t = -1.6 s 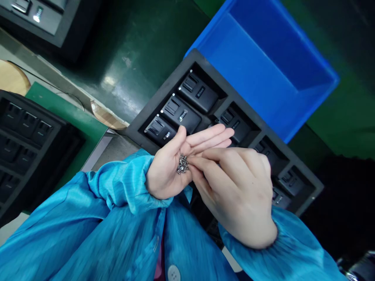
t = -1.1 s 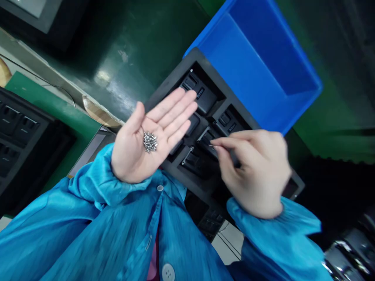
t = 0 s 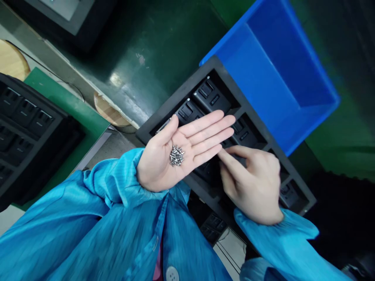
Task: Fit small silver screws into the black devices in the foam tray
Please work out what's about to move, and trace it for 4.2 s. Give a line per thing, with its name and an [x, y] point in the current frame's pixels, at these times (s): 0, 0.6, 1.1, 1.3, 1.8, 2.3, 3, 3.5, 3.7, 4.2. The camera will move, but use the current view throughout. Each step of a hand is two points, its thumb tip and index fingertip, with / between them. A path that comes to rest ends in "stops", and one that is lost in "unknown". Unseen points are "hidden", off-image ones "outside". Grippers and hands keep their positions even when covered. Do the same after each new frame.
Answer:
handful of small silver screws: [177, 155] [188, 167] [191, 168] [192, 168] [190, 166] [154, 137] [165, 144] [183, 156] [188, 162] [191, 166]
small silver screw: hidden hidden hidden hidden [207, 167] [228, 134] [221, 133] hidden hidden hidden
left hand: [173, 117]/[212, 110] [185, 121]/[234, 125] [199, 131]/[235, 132] [200, 131]/[235, 133] [195, 128]/[230, 127] [149, 103]/[173, 87] [160, 107]/[191, 97] [183, 116]/[225, 115] [190, 121]/[230, 122] [200, 128]/[233, 131]
right hand: [222, 160]/[215, 147] [204, 167]/[201, 168] [202, 164]/[202, 171] [206, 161]/[203, 168] [216, 163]/[216, 167] [234, 132]/[232, 135] [228, 138]/[221, 133] [236, 147]/[235, 140] [209, 166]/[206, 165] [205, 163]/[195, 162]

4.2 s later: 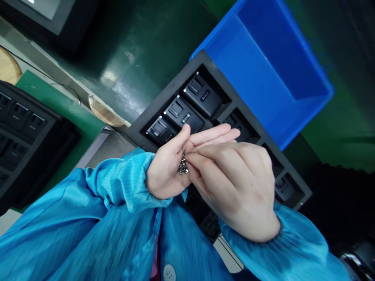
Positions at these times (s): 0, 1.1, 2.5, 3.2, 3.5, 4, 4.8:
handful of small silver screws: [183, 164] [162, 143] [164, 148] [181, 160] [185, 167] [185, 166] [162, 145]
left hand: [189, 125]/[223, 127] [160, 104]/[189, 98] [166, 109]/[193, 106] [185, 121]/[222, 122] [192, 129]/[224, 132] [190, 131]/[229, 133] [161, 103]/[190, 102]
right hand: [193, 161]/[185, 159] [227, 125]/[221, 130] [226, 134]/[236, 118] [220, 159]/[222, 158] [196, 160]/[194, 160] [198, 160]/[194, 167] [247, 110]/[242, 115]

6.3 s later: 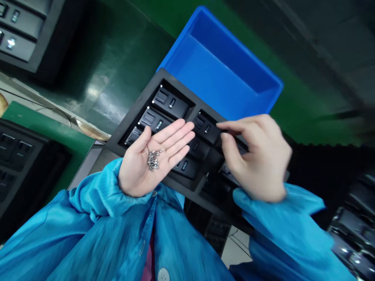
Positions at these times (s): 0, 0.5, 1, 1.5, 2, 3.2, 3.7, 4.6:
handful of small silver screws: [154, 160] [184, 182] [185, 183] [186, 182] [186, 182] [190, 177] hidden hidden
small silver screw: hidden hidden hidden hidden hidden hidden [191, 192] [229, 188]
left hand: [150, 125]/[177, 121] [182, 144]/[218, 151] [185, 150]/[219, 155] [187, 149]/[219, 152] [189, 150]/[219, 154] [190, 149]/[222, 152] [193, 151]/[230, 154] [230, 182]/[232, 195]
right hand: [221, 136]/[214, 130] [192, 193]/[192, 196] [195, 192]/[194, 200] [197, 190]/[197, 202] [197, 187]/[194, 196] [197, 189]/[193, 195] [194, 185]/[194, 193] [228, 185]/[231, 190]

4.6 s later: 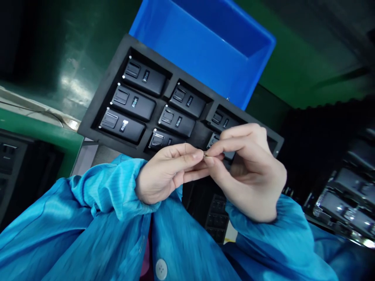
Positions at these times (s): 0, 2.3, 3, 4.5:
handful of small silver screws: hidden hidden [142, 135] [143, 144]
right hand: [205, 153]/[207, 157] [209, 159]/[206, 159] [198, 163]/[198, 147] [198, 165]/[189, 167]

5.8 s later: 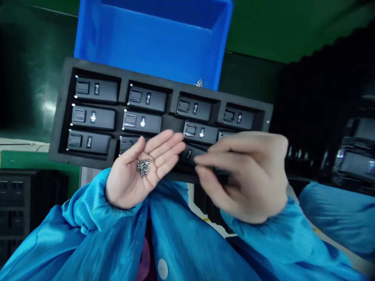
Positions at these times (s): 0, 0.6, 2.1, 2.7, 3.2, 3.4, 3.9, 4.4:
handful of small silver screws: [143, 166] [117, 159] [140, 170] [141, 172] [142, 172] [145, 170] [147, 173] [146, 173]
left hand: [143, 136]/[168, 128] [112, 130]/[131, 116] [132, 137]/[164, 132] [130, 138]/[162, 130] [133, 140]/[163, 129] [134, 140]/[165, 127] [142, 146]/[169, 129] [145, 146]/[171, 132]

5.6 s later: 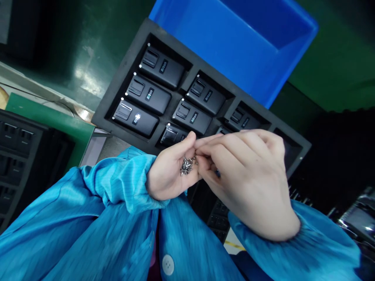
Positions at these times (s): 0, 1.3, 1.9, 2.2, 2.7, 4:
handful of small silver screws: [187, 165] [145, 141] [151, 140] [154, 141] [158, 142] hidden
small silver screw: hidden [215, 163] [217, 163] [211, 164] [213, 164] [226, 160]
left hand: [191, 137]/[227, 131] [145, 105]/[170, 94] [156, 104]/[178, 98] [159, 106]/[180, 97] [163, 106]/[184, 101] [244, 158]/[218, 169]
right hand: [202, 149]/[202, 158] [222, 162]/[216, 161] [220, 161]/[217, 161] [214, 162]/[208, 162] [219, 163]/[215, 163] [232, 158]/[227, 161]

